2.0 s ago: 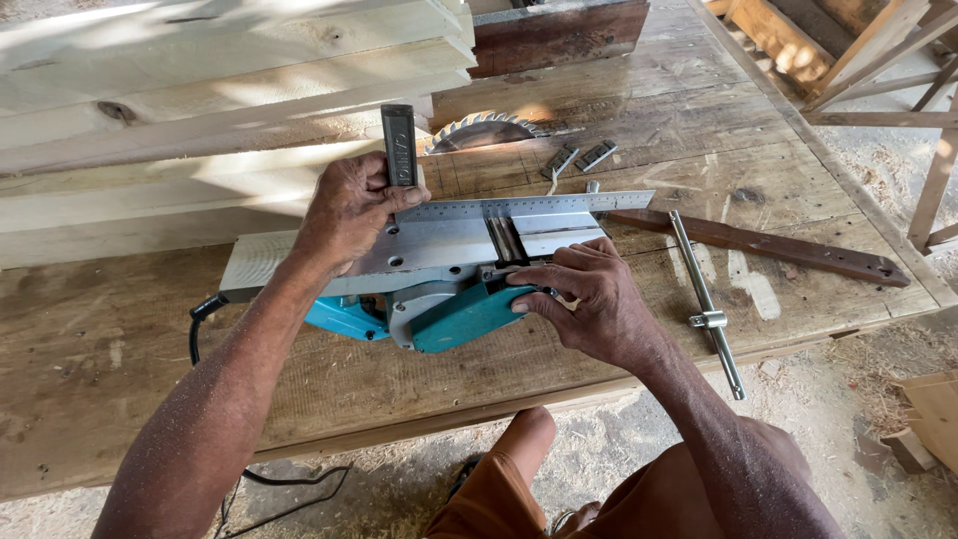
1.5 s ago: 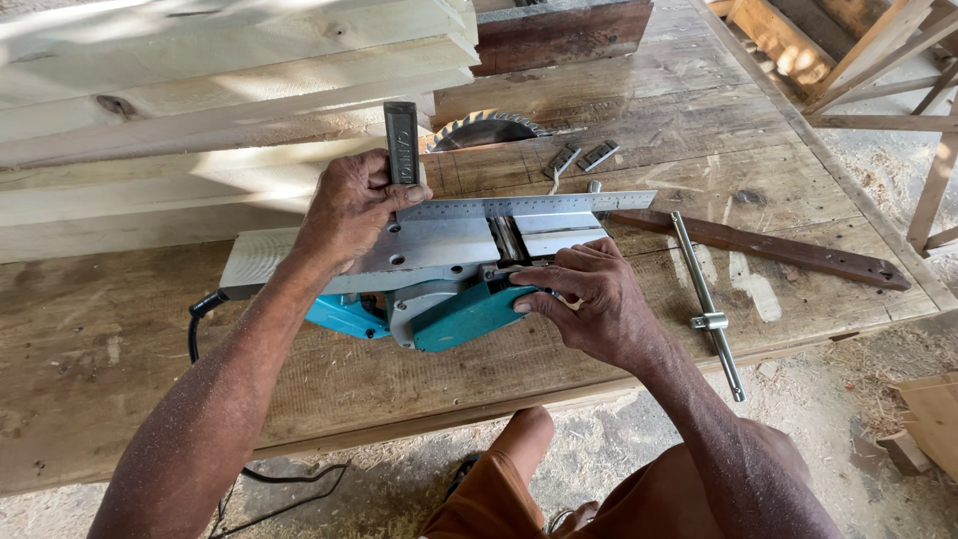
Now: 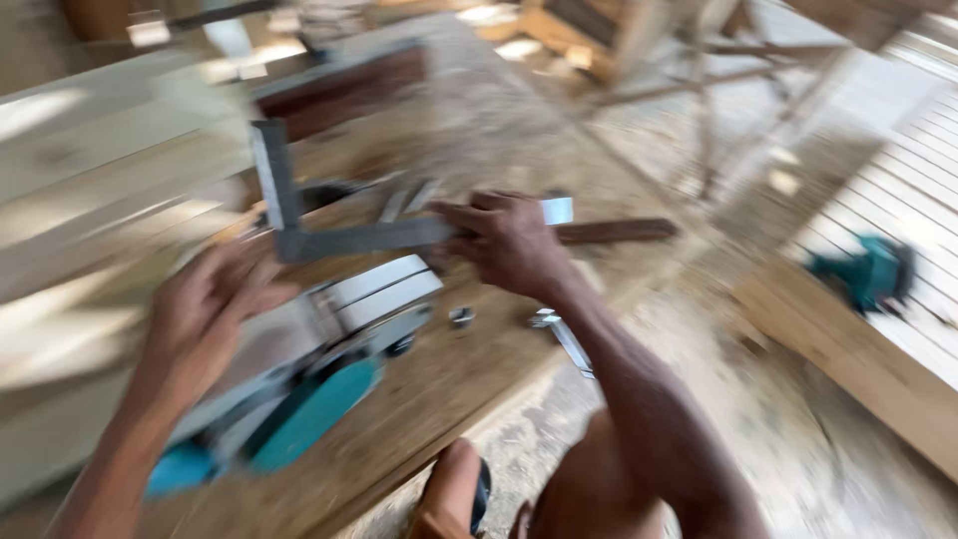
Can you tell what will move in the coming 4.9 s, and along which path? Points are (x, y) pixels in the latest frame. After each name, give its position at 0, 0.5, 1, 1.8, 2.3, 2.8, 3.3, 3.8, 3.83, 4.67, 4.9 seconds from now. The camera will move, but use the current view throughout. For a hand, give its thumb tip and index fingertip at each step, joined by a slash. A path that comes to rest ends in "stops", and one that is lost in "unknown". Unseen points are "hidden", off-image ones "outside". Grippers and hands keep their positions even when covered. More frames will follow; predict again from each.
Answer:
teal and silver electric planer: (284, 367) (284, 367) (284, 367) (140, 93) outside outside outside outside outside (122, 197) (145, 229)
steel try square: (359, 238) (482, 188) (473, 119) stops
chrome T-handle socket wrench: (563, 332) (563, 332) (501, 185) (550, 158) (535, 176) (529, 193) (497, 49) (495, 36) (500, 33) (541, 211) (460, 2)
small chrome socket: (461, 316) (461, 316) (461, 316) (461, 316) (458, 327) (455, 339) (457, 317) (466, 300) (471, 299) (497, 259) (504, 247)
right hand: (440, 248)/(430, 202) (516, 217)/(517, 200) (485, 246)/(506, 227) (559, 202)/(541, 217) (528, 211)/(518, 221) (512, 240)/(494, 257) (478, 139)/(467, 170) (477, 127)/(462, 161) (479, 125)/(463, 158) (534, 238)/(559, 257) (464, 101)/(485, 110)

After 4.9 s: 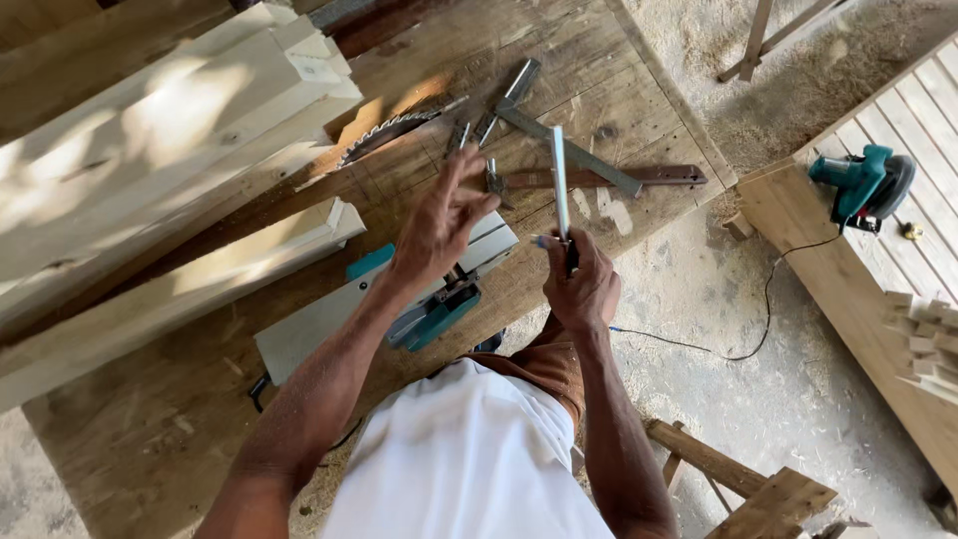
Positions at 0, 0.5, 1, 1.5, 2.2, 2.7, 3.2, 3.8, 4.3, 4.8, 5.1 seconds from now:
teal and silver electric planer: (392, 304) (392, 304) (367, 332) (368, 345) (380, 347) stops
chrome T-handle socket wrench: (563, 217) (482, 233) (470, 255) (429, 286) (438, 297) (444, 283) (459, 278) (431, 282) (446, 282) (452, 282) (439, 270)
small chrome socket: (540, 241) (464, 263) (453, 283) hidden hidden (439, 297) (445, 297) hidden hidden (436, 285) hidden
left hand: (486, 199)/(477, 154) (469, 219)/(467, 211) (434, 362)/(439, 336) (439, 370)/(447, 345) (452, 376)/(457, 353) (455, 380)/(460, 358) (455, 375)/(460, 357) (456, 377)/(462, 359) stops
right hand: (549, 237)/(559, 235) (472, 260)/(481, 252) (468, 278)/(469, 272) (435, 293)/(432, 282) (445, 294)/(436, 293) (449, 295)/(448, 287) (448, 284)/(459, 289) (436, 284)/(428, 279) (458, 278)/(428, 289) (466, 285)/(445, 296) (440, 285)/(444, 280)

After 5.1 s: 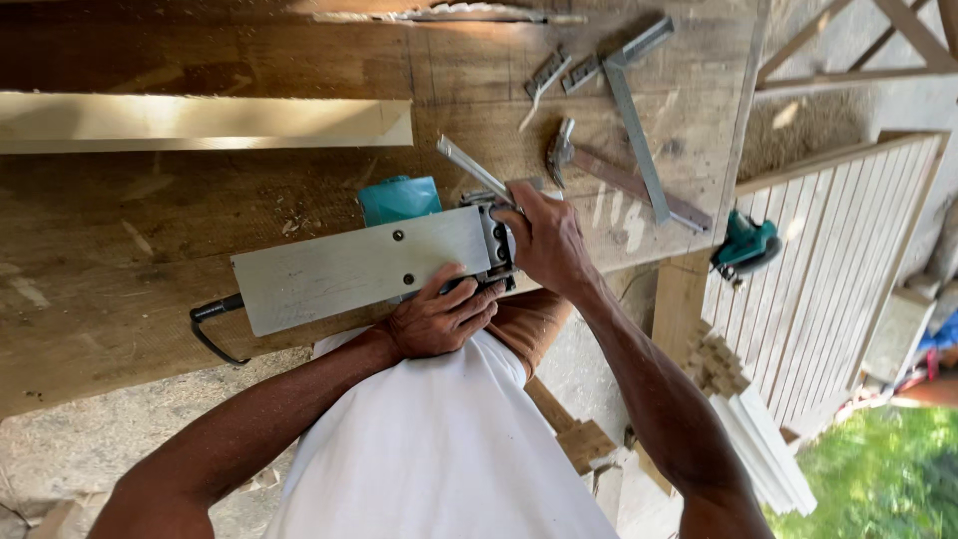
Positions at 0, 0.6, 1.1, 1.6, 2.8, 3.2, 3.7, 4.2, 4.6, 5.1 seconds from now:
teal and silver electric planer: (398, 258) (410, 266) (422, 242) (410, 239) (413, 235) (411, 229) (411, 226) (421, 263) (413, 244) (452, 215)
chrome T-handle socket wrench: (506, 195) (510, 194) (523, 181) (530, 229) (526, 220) (520, 236) (522, 230) (517, 257) (516, 245) (524, 235)
left hand: (483, 320)/(492, 308) (480, 205)/(459, 198) (507, 151)/(462, 175) (486, 193)/(472, 174) (481, 185)/(476, 173) (478, 180)/(476, 166) (482, 183)/(479, 171) (466, 289)/(488, 226) (495, 298)/(483, 255) (490, 253)/(485, 233)
right hand: (501, 213)/(504, 208) (505, 215)/(502, 192) (511, 194)/(518, 198) (525, 240)/(527, 225) (505, 224)/(508, 232) (518, 242)/(515, 223) (522, 238)/(504, 235) (535, 261)/(521, 236) (518, 247)/(526, 240) (507, 249)/(516, 242)

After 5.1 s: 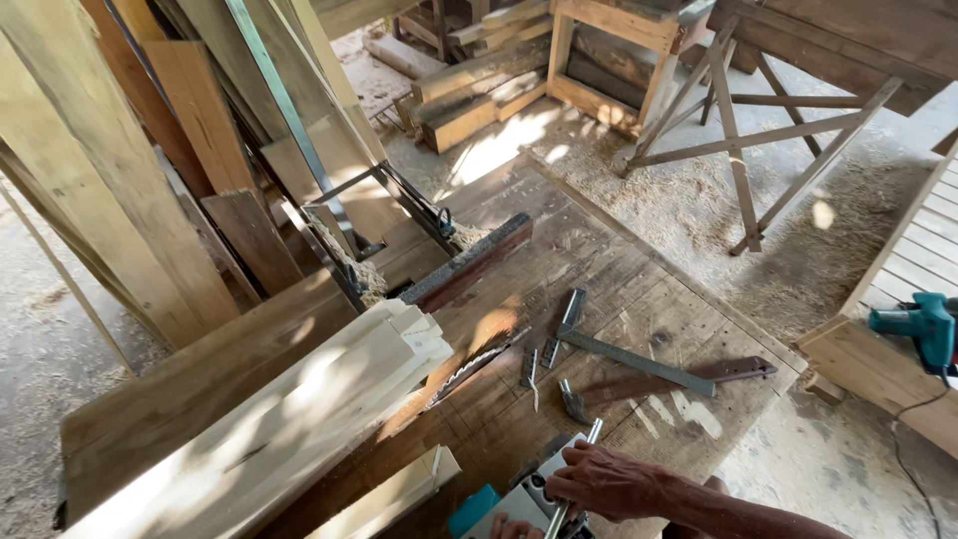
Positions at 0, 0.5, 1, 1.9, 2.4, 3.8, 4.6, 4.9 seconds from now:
teal and silver electric planer: (516, 506) (515, 497) (513, 499) (508, 537) outside outside outside outside
chrome T-handle socket wrench: (573, 484) (573, 483) (558, 481) (541, 521) (514, 498) (516, 480) (515, 455) (511, 462)
left hand: (565, 518)/(550, 502) (542, 516)/(542, 495) (511, 497)/(494, 483) (493, 515)/(478, 477) (473, 493)/(450, 484) (481, 490)/(450, 528) (469, 460)/(477, 484) (463, 447)/(477, 467)
right hand: (571, 506)/(569, 496) (565, 517)/(573, 493) (555, 502)/(570, 484) (541, 518)/(545, 507) (504, 510)/(519, 496) (507, 491)/(512, 474) (500, 466)/(516, 449) (500, 471)/(521, 457)

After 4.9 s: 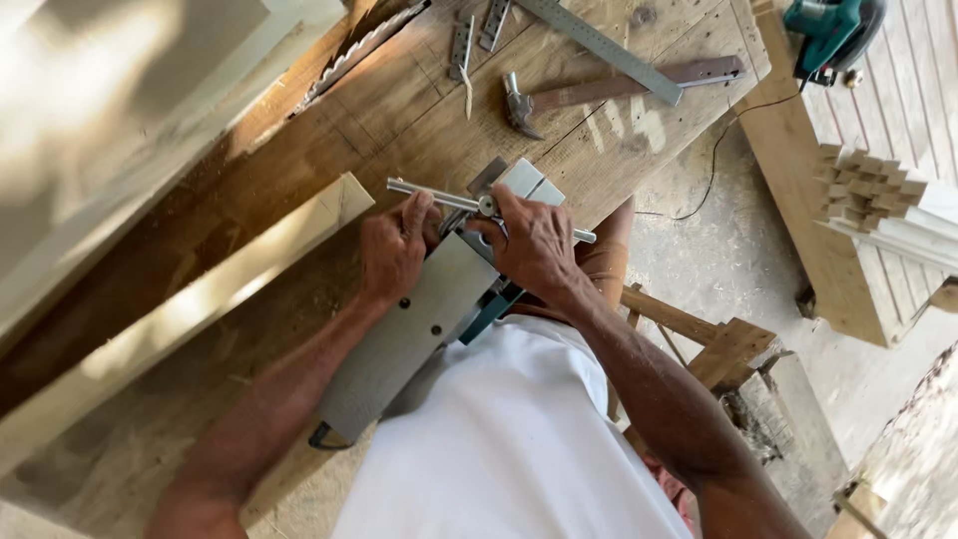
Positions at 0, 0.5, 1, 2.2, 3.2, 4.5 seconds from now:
chrome T-handle socket wrench: (489, 207) (494, 195) (470, 217) (490, 216) (482, 208) (515, 244)
left hand: (429, 183)/(439, 206) (428, 182)/(450, 199) (423, 185)/(446, 204) (432, 194)/(468, 204) (464, 210)/(473, 211) (469, 225)/(475, 202)
right hand: (474, 216)/(501, 201) (491, 208)/(498, 207) (465, 210)/(464, 185) (513, 232)/(497, 228) (469, 222)/(477, 206) (502, 256)/(502, 238)

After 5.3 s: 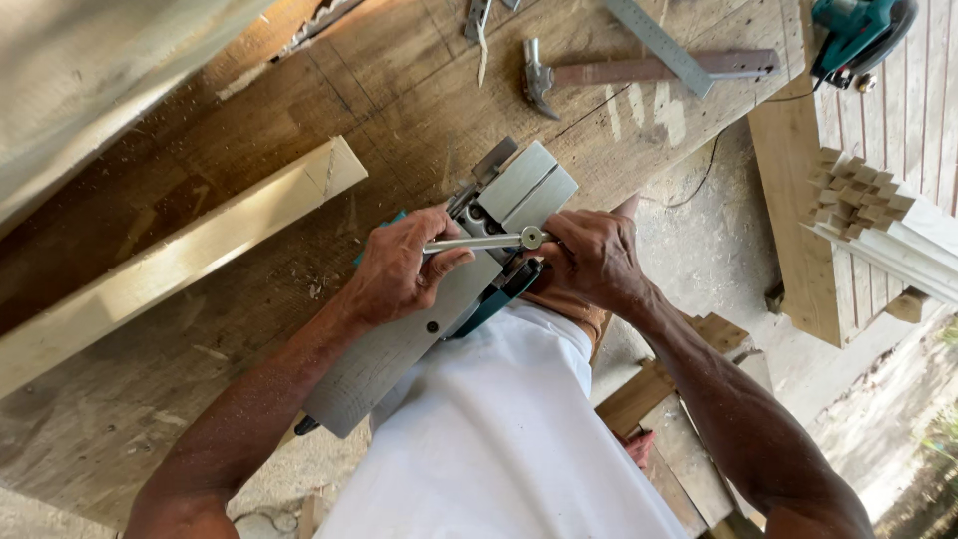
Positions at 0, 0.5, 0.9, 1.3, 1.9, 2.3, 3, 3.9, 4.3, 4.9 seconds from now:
teal and silver electric planer: (437, 299) (432, 269) (429, 305) (436, 308) (436, 294) (427, 290) (425, 300) stops
chrome T-handle socket wrench: (530, 238) (522, 214) (517, 241) (514, 232) (509, 216) (493, 201) (493, 221) (476, 208) (480, 205) (485, 200)
left hand: (464, 257)/(449, 236) (456, 211)/(433, 183) (459, 220)/(444, 203) (464, 239)/(460, 212) (452, 221)/(457, 211) (457, 171)/(449, 164) (449, 201)/(459, 184) (447, 217)/(450, 203) (448, 224)/(454, 193) (435, 237)/(429, 221)
right hand: (529, 245)/(556, 248) (515, 221)/(540, 228) (506, 241)/(512, 222) (506, 245)/(509, 227) (497, 228)/(503, 209) (475, 213)/(501, 216) (470, 210)/(487, 223) (470, 226)/(462, 210) (481, 228)/(462, 207) (495, 212)/(513, 197)

